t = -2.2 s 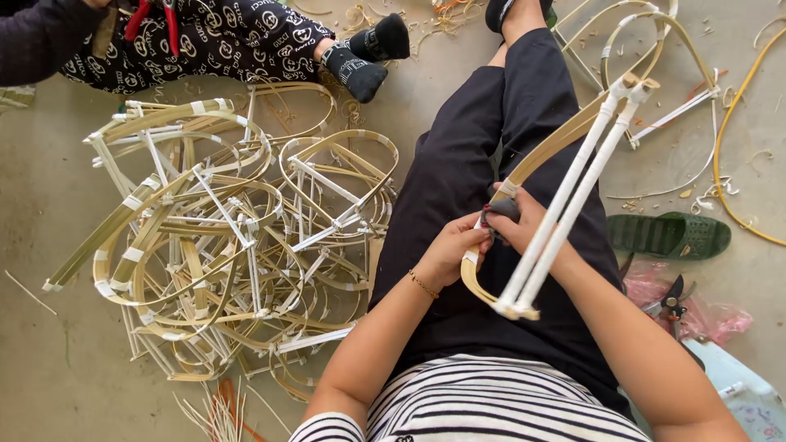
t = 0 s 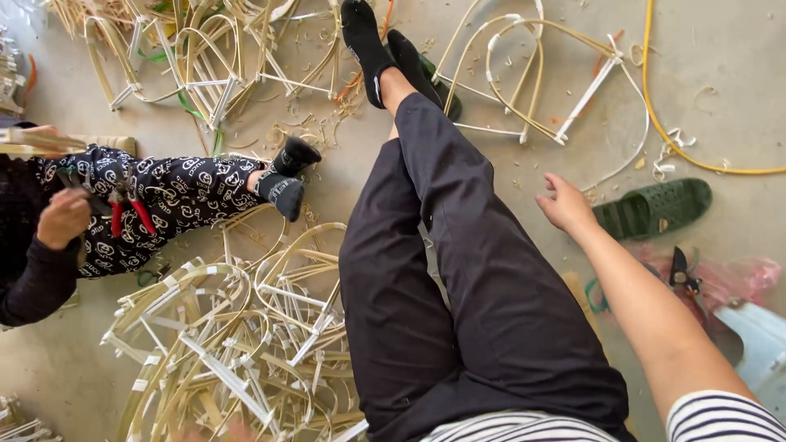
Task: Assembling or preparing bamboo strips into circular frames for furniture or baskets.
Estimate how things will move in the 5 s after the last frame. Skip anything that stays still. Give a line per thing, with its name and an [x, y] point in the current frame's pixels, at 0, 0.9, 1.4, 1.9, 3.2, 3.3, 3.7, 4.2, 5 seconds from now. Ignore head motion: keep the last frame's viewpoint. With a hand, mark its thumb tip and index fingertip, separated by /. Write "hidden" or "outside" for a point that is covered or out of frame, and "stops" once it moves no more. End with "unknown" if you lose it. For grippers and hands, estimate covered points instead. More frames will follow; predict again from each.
U-shaped bamboo frame with white crossbar: [553, 80] [515, 107] [464, 242] [460, 272] [486, 265] [494, 278] [502, 268] [494, 316] [468, 333]
right hand: [537, 198]/[547, 176] [599, 163]/[603, 170] [528, 317]/[511, 273] [482, 354]/[488, 345] [521, 293]/[524, 293] [538, 285]/[524, 270] [571, 256]/[529, 281] [562, 352]/[548, 376] [534, 398]/[517, 396]

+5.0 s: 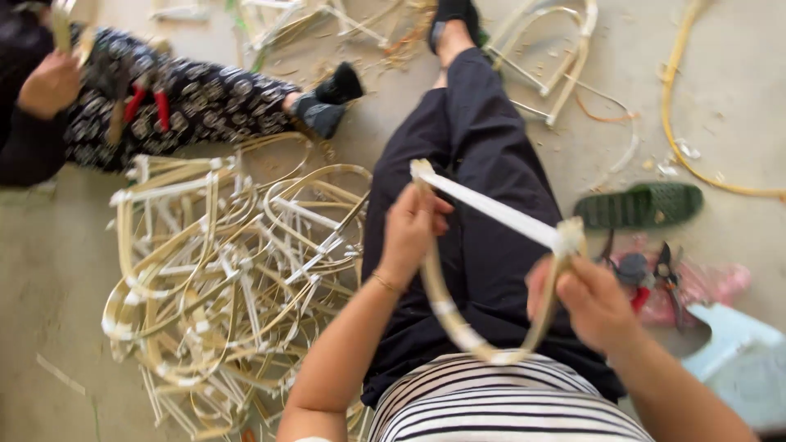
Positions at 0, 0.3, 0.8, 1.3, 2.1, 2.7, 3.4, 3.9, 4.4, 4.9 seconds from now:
U-shaped bamboo frame with white crossbar: [495, 264] [425, 289] [452, 308] [457, 289] [440, 325] [433, 334] [438, 290] [436, 318] [438, 337] [429, 362]
red-handled pruning shears: [657, 280] [657, 280] [657, 280] [657, 280] [657, 280] [657, 280] [654, 300] [658, 312] [679, 289] [536, 299]
left hand: [431, 191]/[441, 189] [506, 228]/[518, 243] [524, 262]/[535, 264] [480, 262]/[497, 233] [485, 336]/[494, 292] [503, 358]/[490, 353] [424, 199]/[430, 183] [486, 247]/[499, 253] [494, 257]/[509, 262] [485, 269]/[496, 285]
right hand: [578, 279]/[557, 282] [543, 243]/[562, 201] [542, 248]/[562, 226] [531, 256]/[524, 280] [534, 348]/[525, 369] [514, 367]/[524, 392] [635, 308]/[649, 308] [635, 327]/[683, 334] [646, 335]/[644, 302] [563, 362]/[533, 278]

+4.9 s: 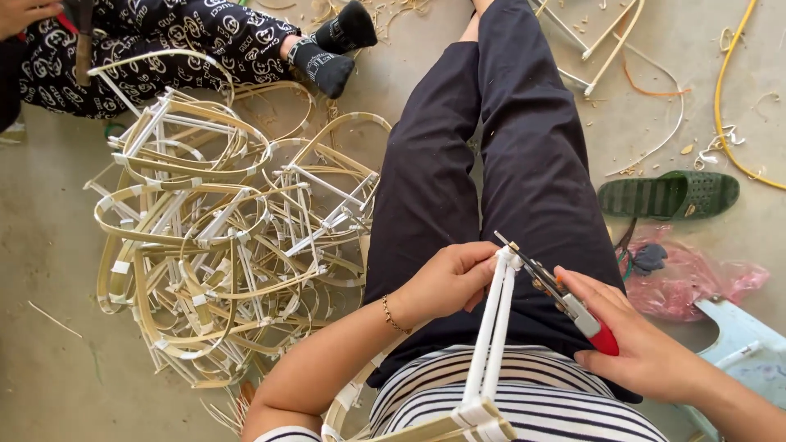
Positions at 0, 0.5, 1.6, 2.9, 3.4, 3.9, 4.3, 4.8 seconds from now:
U-shaped bamboo frame with white crossbar: [436, 362] [439, 370] [459, 252] [421, 314] [442, 351] [456, 357] [442, 334] [490, 209]
red-handled pruning shears: [559, 295] [546, 290] [591, 235] [608, 244] [584, 278] [577, 294] [548, 264] [690, 255]
left hand: [504, 261]/[514, 278] [503, 271]/[514, 287] [423, 152]/[429, 142] [481, 245]/[488, 244] [493, 252]/[496, 270] [503, 266]/[497, 287] [490, 254]/[490, 275] [420, 147]/[427, 129]
right hand: [580, 361]/[556, 268] [557, 335]/[543, 270] [552, 289]/[546, 263] [581, 299]/[581, 248] [578, 335]/[567, 257] [576, 348]/[550, 267] [552, 302]/[548, 265] [656, 272]/[678, 264]

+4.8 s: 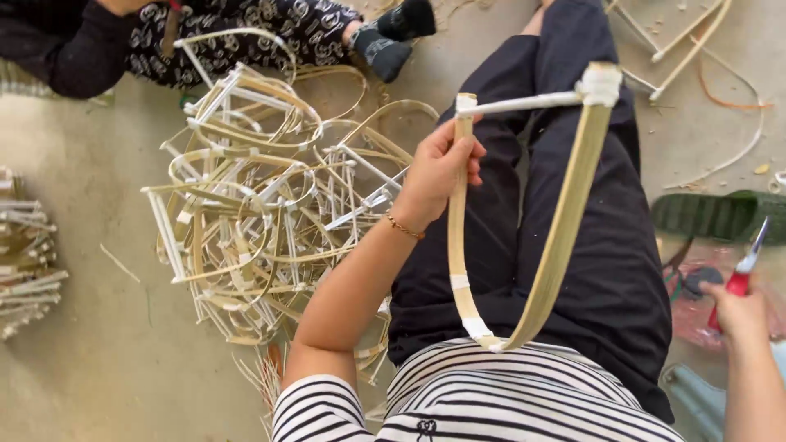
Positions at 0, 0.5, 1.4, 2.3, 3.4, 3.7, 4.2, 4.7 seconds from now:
U-shaped bamboo frame with white crossbar: [528, 203] [205, 189] stops
U-shaped bamboo frame with white crossbar: [663, 49] [663, 49] [689, 84] [688, 114] [538, 238] [558, 206] [631, 157] [677, 221]
red-handled pruning shears: [741, 273] [684, 289] stops
left hand: [460, 139]/[468, 122] [251, 196]/[217, 178] [471, 158]/[450, 124] [434, 194]/[409, 181] [466, 155]/[469, 131] [504, 179]/[518, 163] [491, 183]/[492, 146] [555, 263]/[560, 208]
right hand: [700, 289]/[726, 283] [668, 198]/[701, 179] [748, 70]/[744, 62] [675, 142]/[676, 136] [626, 265]/[588, 234] [636, 270]/[602, 229] [728, 199]/[730, 174] [697, 193]/[698, 164]

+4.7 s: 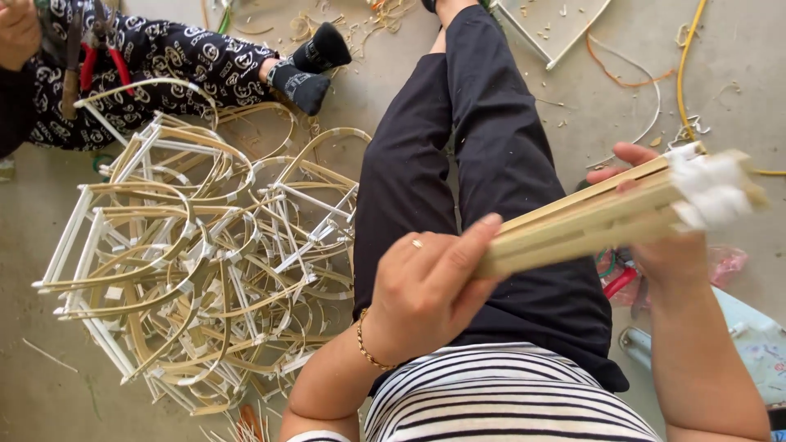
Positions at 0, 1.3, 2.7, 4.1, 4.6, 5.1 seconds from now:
U-shaped bamboo frame with white crossbar: [608, 215] [443, 296] [426, 330] [433, 251] [446, 235] [456, 143]
red-handled pruning shears: [620, 280] [646, 273] [536, 227] [638, 181] [655, 253] [655, 253]
gray sandpaper piece: [638, 243] [638, 243] [638, 243] hidden [628, 247] [652, 213]
left hand: [501, 272]/[495, 218] [498, 215]/[511, 218] [469, 228]/[483, 222] [421, 162]/[421, 160] [388, 253]/[372, 221] [456, 223]/[467, 203]
right hand: [623, 185]/[621, 157] [630, 289]/[642, 293] [537, 266]/[537, 241] [606, 215]/[632, 200] [625, 260]/[661, 247] [650, 221]/[666, 200]

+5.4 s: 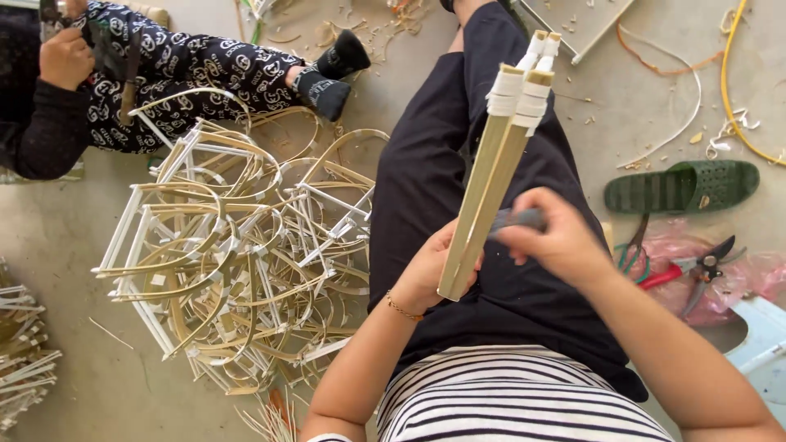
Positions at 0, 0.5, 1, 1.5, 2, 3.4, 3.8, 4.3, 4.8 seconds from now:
U-shaped bamboo frame with white crossbar: [497, 166] [504, 177] [516, 175] [502, 158] [570, 237] [178, 265] hidden hidden hidden
U-shaped bamboo frame with white crossbar: [580, 22] [580, 22] [580, 22] [580, 22] [580, 22] [580, 22] [580, 22] outside [528, 162]
gray sandpaper piece: [518, 221] [463, 182] [505, 151] [498, 217] [493, 202] [668, 241] stops
left hand: [476, 247]/[484, 229] [460, 242]/[472, 229] [471, 252]/[487, 238] [417, 219]/[420, 203] [450, 256]/[480, 235] [250, 272]/[232, 261] [426, 166]/[396, 130] [428, 156]/[406, 127] [448, 141]/[393, 90]
right hand: [516, 226]/[525, 211] [465, 196]/[479, 170] [506, 175]/[509, 157] [496, 240]/[496, 203] [505, 199]/[500, 186] [649, 245]/[656, 217] [545, 104]/[555, 74] [575, 18]/[579, 3] [657, 115]/[669, 35]

